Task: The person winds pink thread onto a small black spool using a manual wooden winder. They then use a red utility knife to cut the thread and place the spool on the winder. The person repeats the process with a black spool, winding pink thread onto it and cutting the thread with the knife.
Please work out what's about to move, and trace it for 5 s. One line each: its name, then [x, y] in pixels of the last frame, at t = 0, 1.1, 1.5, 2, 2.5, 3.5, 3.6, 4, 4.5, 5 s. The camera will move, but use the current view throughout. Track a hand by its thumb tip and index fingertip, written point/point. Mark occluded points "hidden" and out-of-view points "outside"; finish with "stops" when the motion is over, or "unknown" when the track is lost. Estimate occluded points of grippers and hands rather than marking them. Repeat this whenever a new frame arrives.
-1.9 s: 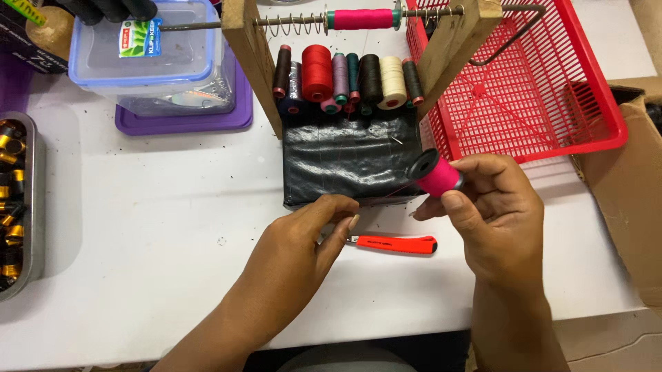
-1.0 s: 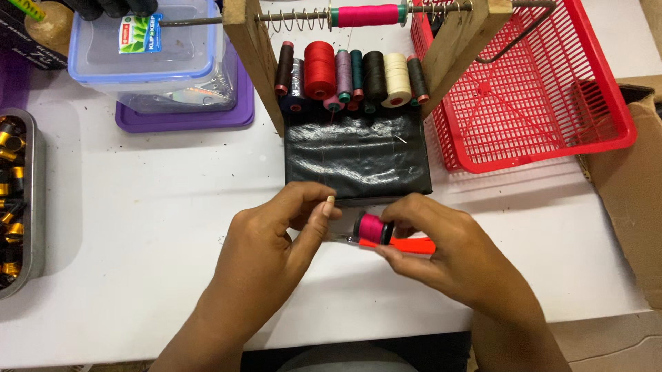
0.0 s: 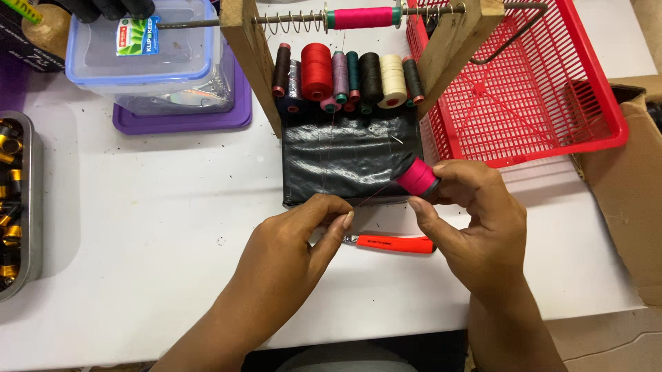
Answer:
small black spool with pink thread: [417, 177] [414, 280] [374, 217] [391, 190] [421, 179] [388, 299] [373, 274] [382, 205] [389, 192] [393, 187]
left hand: [347, 222]/[348, 221] [333, 208]/[346, 188] [326, 213]/[331, 210] [339, 224]/[343, 225] [349, 223]/[351, 214] [325, 205]/[337, 188] [329, 210]/[333, 184] [330, 220]/[337, 219] [333, 220]/[339, 219] [334, 219]/[341, 213]
right hand: [411, 203]/[441, 172] [442, 293]/[419, 253] [383, 242]/[385, 212] [391, 215]/[407, 185] [418, 210]/[446, 175] [410, 315]/[396, 282] [387, 296]/[382, 262] [387, 229]/[396, 204] [390, 214]/[403, 191] [394, 211]/[410, 187]

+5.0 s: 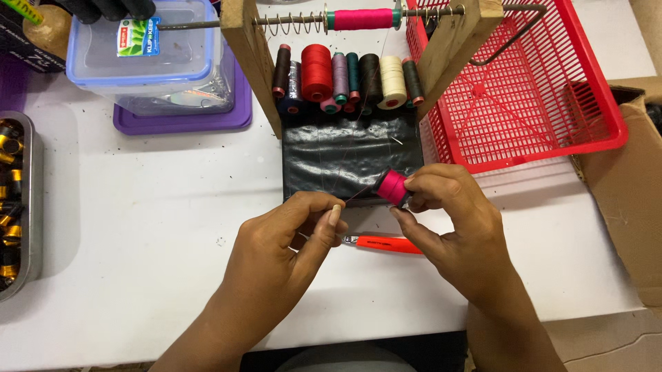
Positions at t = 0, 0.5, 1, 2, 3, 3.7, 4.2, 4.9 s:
small black spool with pink thread: [393, 187] [399, 184] [401, 182] [409, 176] [403, 161] [393, 150] [400, 151] [409, 144]
left hand: [334, 219]/[341, 214] [337, 217]/[343, 216] [338, 218]/[344, 216] [353, 212]/[359, 211] [354, 206]/[358, 211] [327, 189]/[334, 190] [336, 199]/[340, 199] [336, 198]/[338, 196]
right hand: [394, 211]/[411, 188] [398, 208]/[417, 181] [400, 206]/[418, 179] [409, 200]/[422, 175] [409, 189]/[413, 157] [401, 174]/[400, 147] [402, 169]/[414, 147] [413, 165]/[428, 138]

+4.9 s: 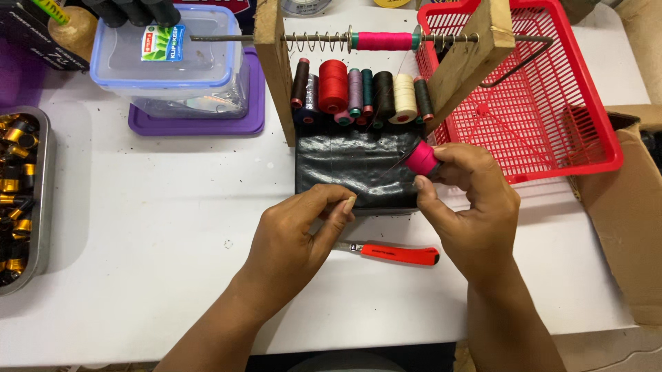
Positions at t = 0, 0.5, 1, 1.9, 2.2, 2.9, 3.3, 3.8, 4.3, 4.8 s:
small black spool with pink thread: [420, 158] [441, 156] [436, 182] [375, 205] [381, 194] [403, 171] [418, 166] [436, 177] [441, 259] [370, 231]
left hand: [350, 207]/[351, 204] [352, 209]/[353, 194] [346, 203]/[349, 188] [314, 209]/[322, 201] [321, 217]/[329, 208] [333, 221]/[340, 216] [340, 221]/[346, 217] [347, 213]/[351, 204] [339, 206]/[349, 187] [313, 213]/[319, 205]
right hand: [422, 178]/[439, 154] [460, 169]/[463, 151] [467, 187]/[447, 172] [379, 227]/[384, 201] [382, 216]/[389, 193] [405, 195]/[410, 172] [413, 190]/[433, 164] [455, 191]/[450, 170] [477, 253]/[433, 236] [378, 254]/[378, 230]

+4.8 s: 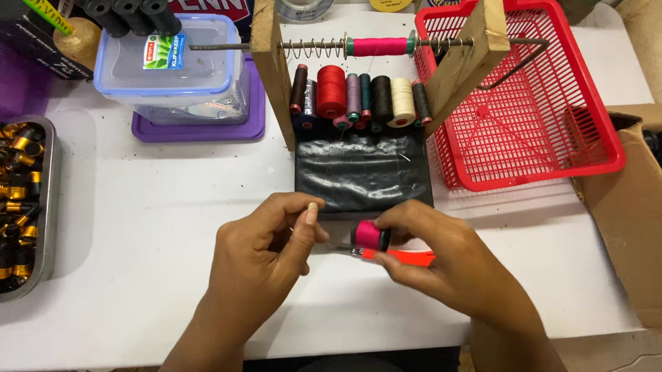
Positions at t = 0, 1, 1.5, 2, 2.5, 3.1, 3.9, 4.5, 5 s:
small black spool with pink thread: [369, 235] [424, 176] [440, 195] [386, 293] [384, 197] [413, 176] [435, 192] [404, 294] [394, 193]
left hand: [312, 218]/[318, 210] [338, 223]/[342, 220] [343, 217]/[351, 209] [322, 201]/[328, 180] [328, 219]/[331, 216] [340, 219]/[339, 220] [348, 221]/[352, 213] [325, 204]/[335, 185] [341, 222]/[344, 224]
right hand: [377, 258]/[378, 234] [419, 205]/[450, 174] [461, 218]/[455, 187] [406, 307]/[392, 275] [386, 222]/[396, 195] [409, 201]/[434, 174] [456, 212]/[451, 183] [432, 299]/[413, 271] [397, 216]/[411, 188]

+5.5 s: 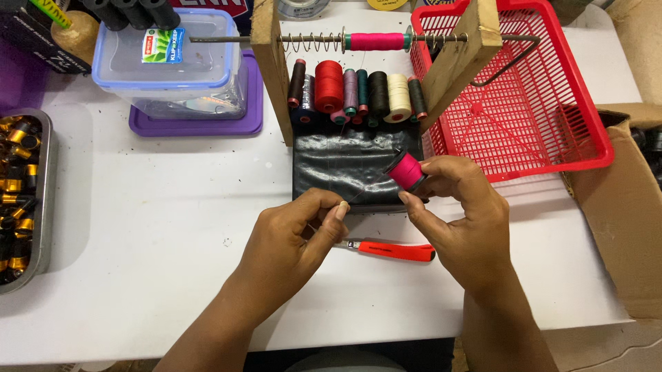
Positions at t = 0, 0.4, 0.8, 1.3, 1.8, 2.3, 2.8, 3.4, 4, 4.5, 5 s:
small black spool with pink thread: [407, 172] [414, 183] [418, 243] [375, 206] [381, 196] [376, 212] [374, 220] [384, 205] [369, 219] [374, 232] [373, 241]
left hand: [343, 214]/[343, 218] [344, 211]/[349, 213] [340, 210]/[352, 195] [332, 201]/[335, 205] [338, 198]/[347, 211] [351, 216]/[377, 188] [348, 201]/[368, 191] [337, 199]/[349, 179] [361, 228]/[361, 199] [371, 238]/[370, 207] [365, 248]/[368, 219]
right hand: [404, 197]/[424, 171] [426, 207]/[438, 180] [454, 246]/[419, 221] [379, 233]/[384, 197] [387, 219]/[390, 192] [386, 234]/[387, 201] [389, 239]/[391, 208] [395, 230]/[403, 195] [384, 243]/[392, 182] [386, 204]/[372, 170] [384, 204]/[378, 212]

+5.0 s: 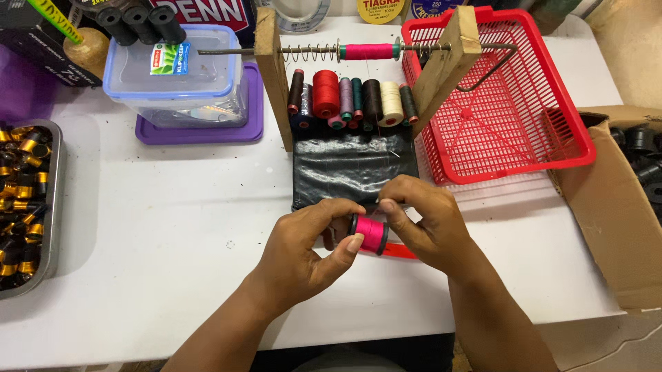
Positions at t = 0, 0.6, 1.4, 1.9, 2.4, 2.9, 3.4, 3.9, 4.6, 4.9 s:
small black spool with pink thread: [369, 234] [325, 224] [359, 210] [353, 212] [307, 217] [314, 222] [322, 259] [325, 263] [351, 269] [346, 274]
red utility knife: [396, 251] [396, 251] [396, 251] [396, 251] [385, 246] [386, 245] [387, 251] [384, 258] [407, 277] [412, 273]
left hand: [362, 240]/[365, 213] [298, 211]/[331, 211] [348, 220]/[355, 188] [340, 219]/[350, 191] [291, 209]/[312, 200] [309, 218]/[313, 202] [323, 270]/[310, 244] [329, 275]/[314, 249] [356, 269]/[369, 241] [344, 269]/[349, 263]
right hand: [379, 200]/[374, 208] [395, 184]/[418, 209] [446, 171]/[493, 130] [434, 179]/[426, 173] [361, 243]/[365, 233] [397, 256]/[398, 239] [398, 260]/[395, 247] [393, 262]/[393, 250] [413, 280]/[412, 261] [418, 278]/[418, 258]

